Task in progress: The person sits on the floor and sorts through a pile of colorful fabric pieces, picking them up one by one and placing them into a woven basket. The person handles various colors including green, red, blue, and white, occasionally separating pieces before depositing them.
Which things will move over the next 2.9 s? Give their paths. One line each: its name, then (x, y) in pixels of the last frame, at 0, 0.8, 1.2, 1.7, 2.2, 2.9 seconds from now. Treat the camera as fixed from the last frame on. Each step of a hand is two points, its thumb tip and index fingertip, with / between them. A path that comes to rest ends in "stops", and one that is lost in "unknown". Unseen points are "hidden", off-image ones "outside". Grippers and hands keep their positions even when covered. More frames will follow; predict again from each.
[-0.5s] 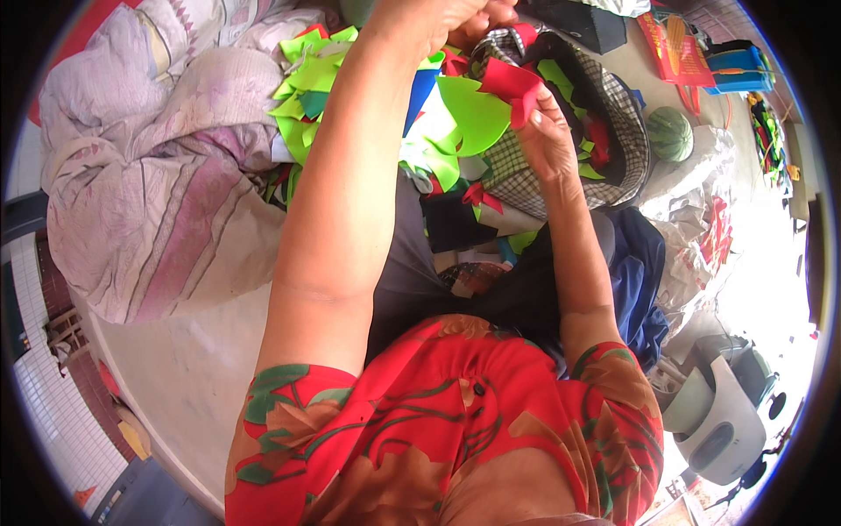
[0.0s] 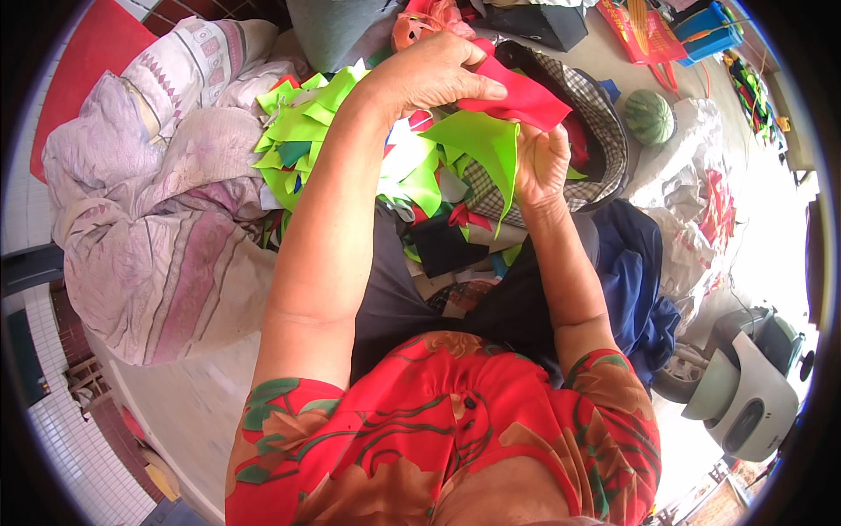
red fabric piece: (518, 95) (502, 73) (484, 75) (452, 86) hidden hidden
lime green fabric piece with a thin tail: (484, 142) (489, 131) (485, 126) (478, 129) (458, 150) (458, 150)
left hand: (505, 93)/(480, 87) (484, 63)/(492, 52) (460, 62)/(484, 51) (423, 65)/(441, 62) (419, 75)/(427, 66) (395, 77)/(387, 74)
right hand: (557, 116)/(530, 92) (533, 114)/(528, 82) (514, 110)/(521, 92) (508, 107)/(511, 97) (478, 124)/(473, 116) (415, 229)/(412, 216)

